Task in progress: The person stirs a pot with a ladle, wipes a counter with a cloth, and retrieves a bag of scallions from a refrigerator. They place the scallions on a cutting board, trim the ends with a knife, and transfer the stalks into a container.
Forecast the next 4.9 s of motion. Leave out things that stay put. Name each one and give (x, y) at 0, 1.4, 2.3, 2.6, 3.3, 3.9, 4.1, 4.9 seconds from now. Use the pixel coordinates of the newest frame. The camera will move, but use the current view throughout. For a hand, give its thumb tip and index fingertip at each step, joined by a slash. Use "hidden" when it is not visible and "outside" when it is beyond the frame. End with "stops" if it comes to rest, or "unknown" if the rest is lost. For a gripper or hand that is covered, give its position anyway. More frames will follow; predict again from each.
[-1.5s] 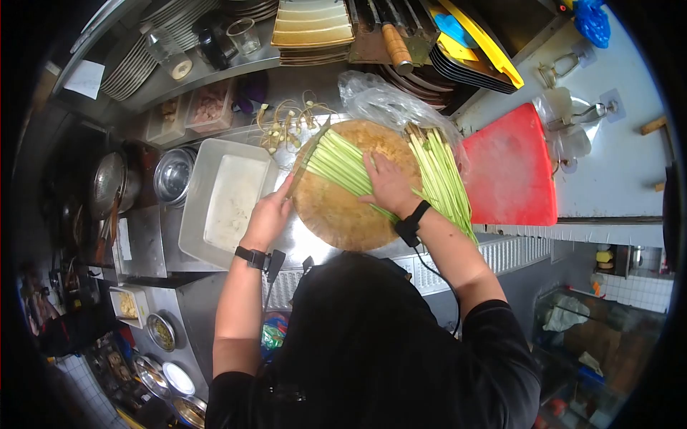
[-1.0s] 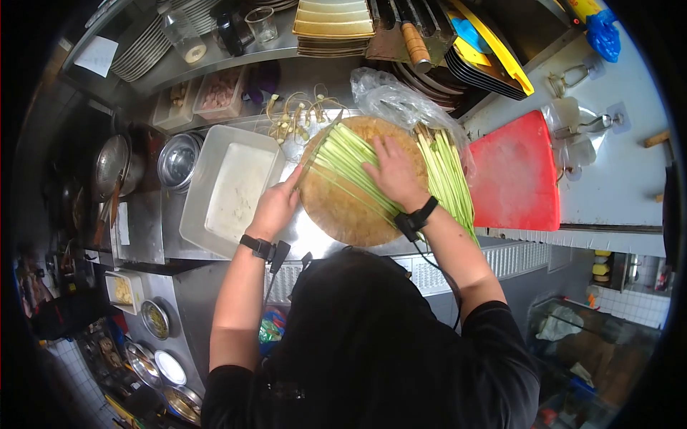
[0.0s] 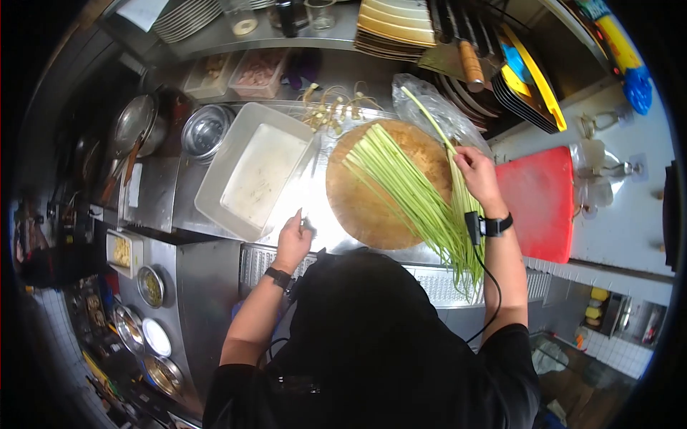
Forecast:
cleaver with wooden handle: (308, 184) (311, 206) (311, 206) (311, 206) (309, 194) (307, 204) (304, 203) (429, 198)
single green stalk: (448, 143) (278, 171) (273, 170) (329, 160) (415, 179) hidden hidden hidden
left hand: (304, 230)/(301, 209) (250, 160)/(257, 160) (247, 160)/(255, 160) (274, 175)/(284, 174) (312, 234)/(305, 216) (311, 254)/(300, 234) (306, 260)/(297, 243) (389, 252)/(403, 223)
right hand: (456, 158)/(456, 151) (295, 175)/(302, 183) (290, 175)/(297, 184) (353, 178)/(352, 181) (431, 201)/(431, 203) (431, 203)/(436, 205) stops

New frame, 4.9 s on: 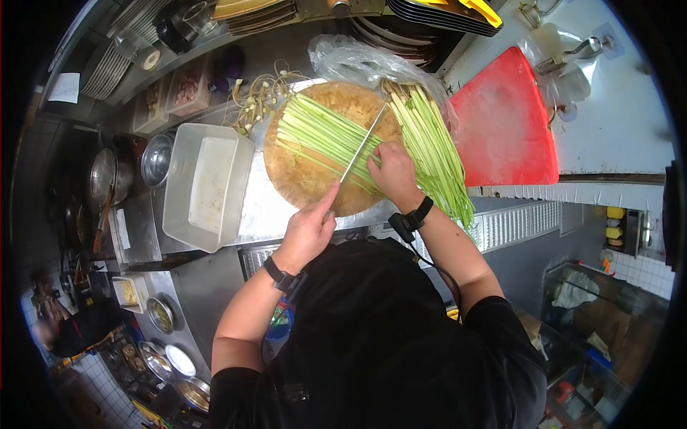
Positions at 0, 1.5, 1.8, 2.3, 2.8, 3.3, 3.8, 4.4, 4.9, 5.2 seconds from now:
cleaver with wooden handle: (361, 149) (379, 142) (383, 138) (380, 140) (376, 140) (369, 143) (253, 188) (253, 178) (249, 190) (249, 190)
bunch of trimmed green stalks: (331, 139) (332, 140) (331, 137) (329, 134) (321, 133) (321, 133) (321, 133) (321, 133) (313, 144) (304, 158)
bunch of thin darker green stalk tops: hidden hidden hidden hidden (385, 164) (396, 163) (409, 162) (375, 111) (352, 123) (342, 146)
left hand: (331, 219)/(335, 184) (345, 215)/(356, 174) (347, 209)/(358, 166) (347, 205)/(358, 167) (342, 200)/(352, 162) (340, 207)/(341, 166) (265, 234)/(262, 221) (272, 202)/(268, 195) (302, 166)/(297, 159) (297, 161)/(295, 158)
right hand: (371, 159)/(378, 156) (368, 193)/(390, 148) (372, 186)/(386, 148) (375, 184)/(386, 150) (381, 181)/(389, 151) (387, 174)/(398, 150) (401, 168)/(408, 143) (350, 106)/(348, 84) (326, 127)/(323, 113) (316, 144)/(311, 124)

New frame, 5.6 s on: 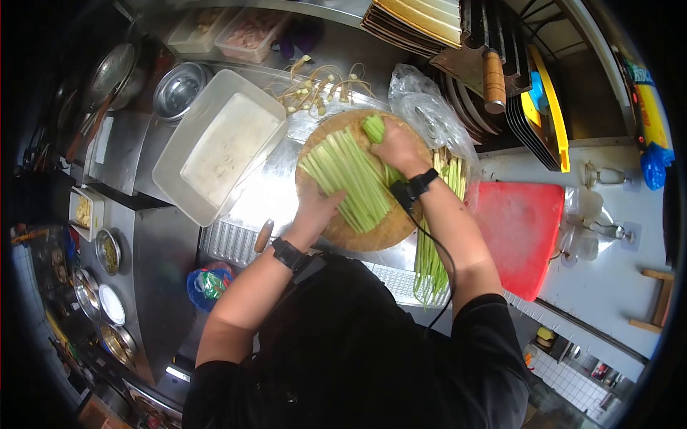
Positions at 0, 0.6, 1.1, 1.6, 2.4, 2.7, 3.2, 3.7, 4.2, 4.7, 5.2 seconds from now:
cleaver with wooden handle: (279, 192) (279, 192) (279, 192) (279, 192) (279, 192) (279, 192) (284, 177) (273, 197) (267, 236) (432, 231) (444, 209)
left hand: (344, 190)/(335, 178) (341, 194)/(334, 180) (343, 196)/(334, 179) (338, 202)/(334, 190) (309, 206)/(313, 200) (297, 206)/(302, 201) (277, 219)/(274, 193) (267, 242)/(260, 218) (254, 280)/(244, 257) (368, 258)/(388, 228) (386, 240)/(406, 210)
right hand: (373, 149)/(380, 126) (356, 148)/(381, 118) (367, 146)/(390, 124) (384, 151)/(392, 133) (418, 183)/(424, 165) (459, 213)/(461, 204) (422, 214)/(428, 211) (436, 217)/(439, 214) (431, 213)/(433, 210) (405, 220)/(417, 212) (404, 221)/(416, 211)

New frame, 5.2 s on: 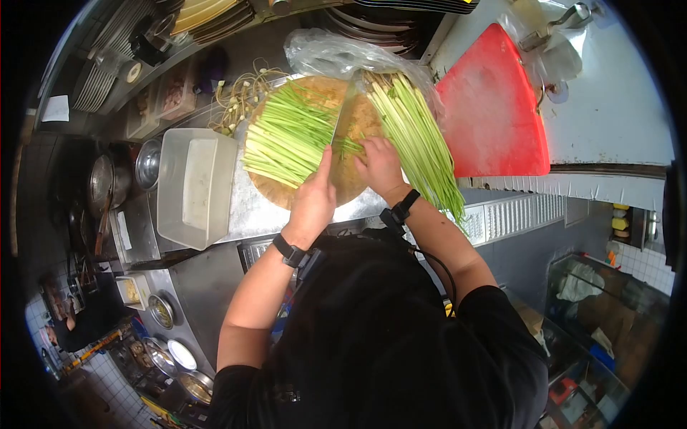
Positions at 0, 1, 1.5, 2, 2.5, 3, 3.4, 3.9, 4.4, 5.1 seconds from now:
cleaver with wooden handle: (341, 120) (346, 119) (347, 118) (344, 117) (281, 116) (225, 204) (234, 194) (234, 186) (232, 192) (232, 192)
left hand: (329, 184)/(327, 146) (329, 182)/(333, 146) (332, 183)/(336, 144) (331, 179)/(333, 140) (279, 178)/(262, 140) (244, 245)/(229, 227) (258, 234)/(246, 216) (260, 216)/(252, 201) (271, 174)/(272, 162) (285, 149)/(281, 131)
right hand: (356, 159)/(361, 143) (353, 157)/(353, 149) (353, 159)/(352, 154) (358, 150)/(358, 145) (363, 145)/(363, 137) (362, 143)/(364, 134) (338, 109)/(341, 97) (251, 64)/(250, 51) (281, 128)/(295, 96) (278, 145)/(280, 127)

